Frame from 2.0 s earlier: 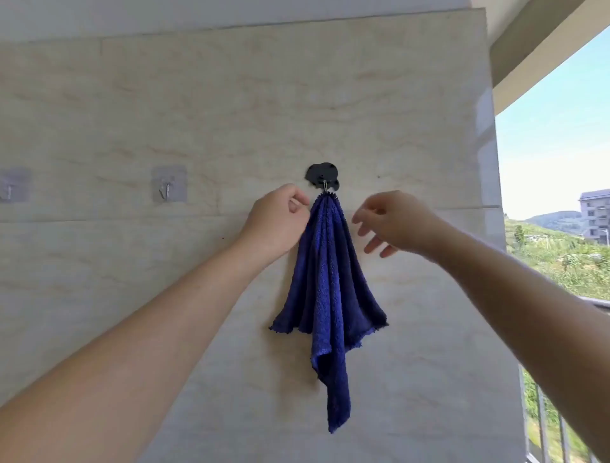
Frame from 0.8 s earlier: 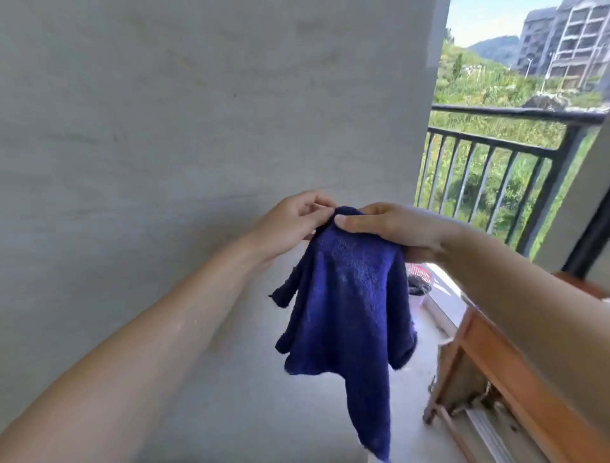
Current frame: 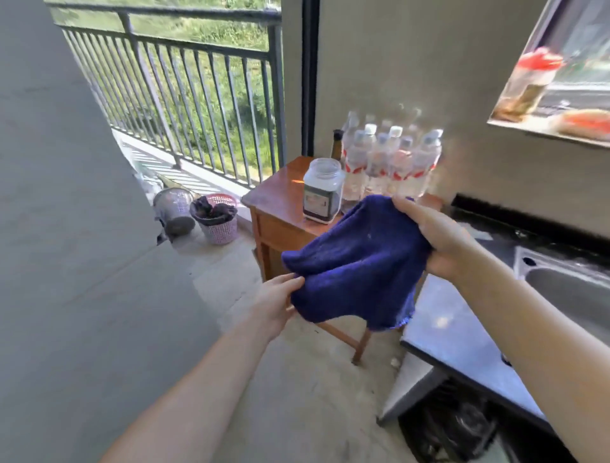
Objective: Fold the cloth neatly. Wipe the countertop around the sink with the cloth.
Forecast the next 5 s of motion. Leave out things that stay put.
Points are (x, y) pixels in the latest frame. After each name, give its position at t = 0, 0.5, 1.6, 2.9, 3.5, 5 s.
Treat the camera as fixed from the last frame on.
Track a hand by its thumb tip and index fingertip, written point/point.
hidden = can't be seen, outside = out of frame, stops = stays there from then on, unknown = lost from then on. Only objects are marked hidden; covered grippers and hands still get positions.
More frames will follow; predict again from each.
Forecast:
blue cloth: (360, 264) (541, 315) (550, 226) (590, 227) (496, 270) (467, 269)
left hand: (303, 282)/(310, 273) (466, 267)/(474, 268) (500, 187)/(504, 182) (558, 219)/(560, 214) (477, 263)/(488, 270) (388, 305)/(407, 313)
right hand: (387, 198)/(379, 210) outside outside outside/(602, 183) (537, 291)/(531, 291) (446, 268)/(446, 254)

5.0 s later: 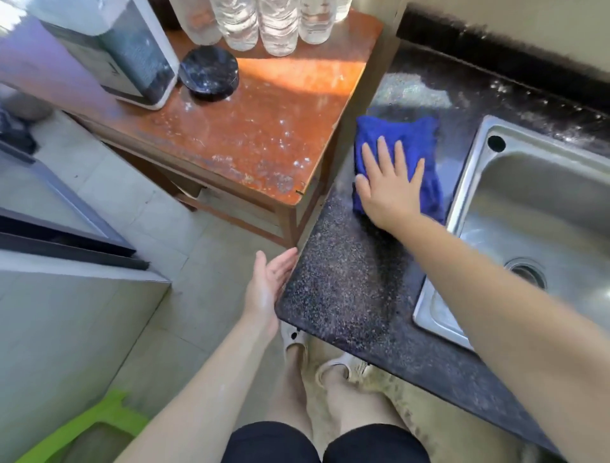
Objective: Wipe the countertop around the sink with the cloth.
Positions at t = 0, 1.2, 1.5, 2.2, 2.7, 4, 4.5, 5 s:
blue cloth: (397, 167) (435, 95) (409, 102) (496, 109) (593, 148) outside outside outside
left hand: (262, 252)/(297, 253) (364, 128)/(354, 115) (371, 143)/(358, 128) (384, 139)/(367, 116) (384, 137)/(368, 110) (540, 136)/(518, 117) (520, 146)/(512, 120) (531, 143)/(510, 120)
right hand: (359, 176)/(365, 147) (408, 106)/(406, 80) (386, 121)/(373, 101) (465, 101)/(485, 81) (563, 136)/(589, 132) outside outside outside

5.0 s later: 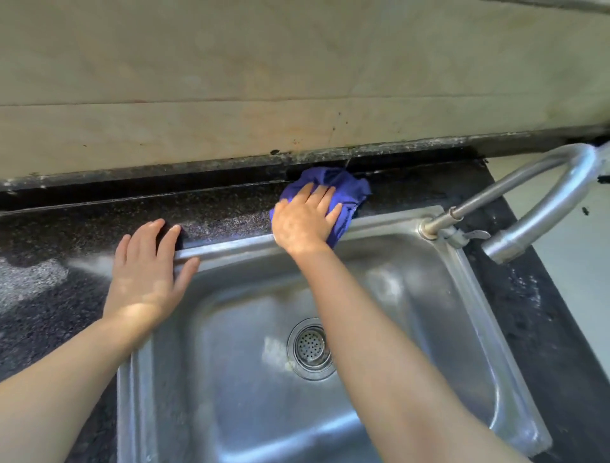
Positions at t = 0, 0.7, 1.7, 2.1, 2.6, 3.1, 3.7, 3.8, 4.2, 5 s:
blue cloth: (322, 202) (356, 196) (75, 394) (92, 328) (74, 414) outside outside outside outside outside
left hand: (193, 258)/(169, 234) (192, 256)/(171, 230) outside outside outside outside outside outside outside (525, 451)/(504, 427)
right hand: (288, 202)/(314, 186) (339, 197)/(340, 188) outside/(42, 388) (46, 354)/(62, 302) outside/(19, 388) outside outside outside outside outside/(573, 424)

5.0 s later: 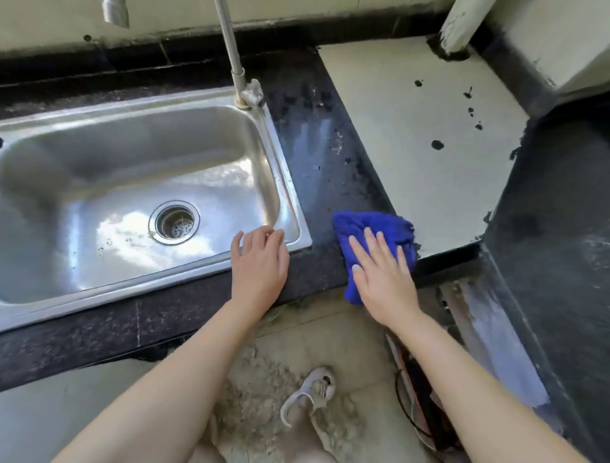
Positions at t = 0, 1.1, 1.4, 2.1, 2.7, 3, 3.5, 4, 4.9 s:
blue cloth: (375, 251) (336, 201) (360, 194) (320, 153) (321, 70) (325, 136) (330, 140) (343, 126) (465, 182)
left hand: (279, 245)/(280, 239) (281, 232)/(281, 232) (285, 160)/(273, 149) (288, 141)/(267, 146) (298, 145)/(267, 147) (296, 144)/(267, 148) (295, 141)/(266, 144) (293, 152)/(271, 145) (347, 120)/(344, 109)
right hand: (353, 266)/(350, 240) (313, 212)/(305, 188) (339, 208)/(328, 187) (302, 169)/(290, 152) (307, 72)/(297, 58) (323, 159)/(300, 148) (319, 162)/(302, 143) (326, 138)/(317, 120) (461, 204)/(444, 174)

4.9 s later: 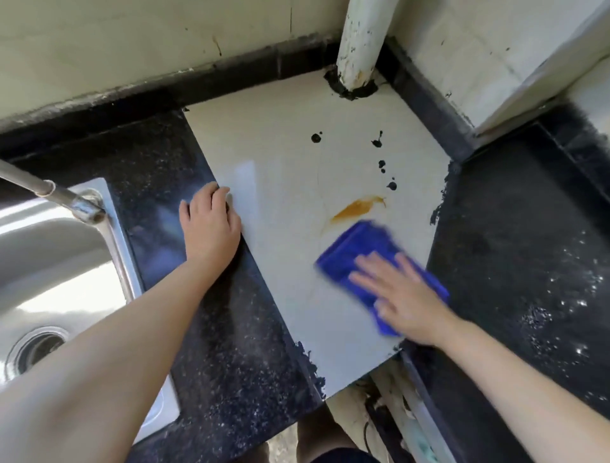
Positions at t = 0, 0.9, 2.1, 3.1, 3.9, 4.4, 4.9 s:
blue cloth: (377, 274) (368, 183) (386, 267) (295, 173) (242, 126) (326, 107) (340, 130)
left hand: (225, 211)/(222, 194) (230, 208)/(219, 190) (228, 212)/(221, 189) (211, 187)/(198, 165) stops
right hand: (377, 299)/(350, 267) (340, 182)/(342, 157) (359, 277)/(361, 245) (270, 184)/(265, 155) (216, 131)/(212, 106) (307, 100)/(313, 81) (322, 134)/(322, 112)

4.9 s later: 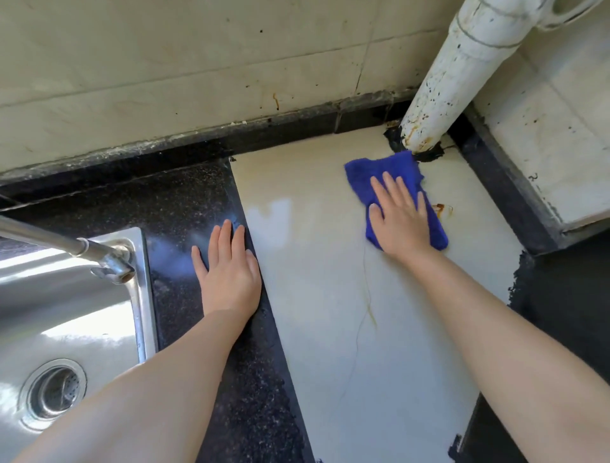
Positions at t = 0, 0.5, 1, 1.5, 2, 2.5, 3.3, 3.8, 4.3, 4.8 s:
blue cloth: (396, 200) (429, 211) (382, 234) (404, 278) (361, 336) (346, 356) (405, 258) (411, 232) (341, 227) (422, 202)
right hand: (375, 203)/(377, 176) (410, 215)/(408, 188) (372, 248)/(356, 220) (402, 304)/(380, 273) (365, 370)/(338, 336) (344, 405)/(321, 365) (392, 280)/(377, 244) (401, 243)/(389, 213) (327, 230)/(327, 219) (385, 199)/(406, 170)

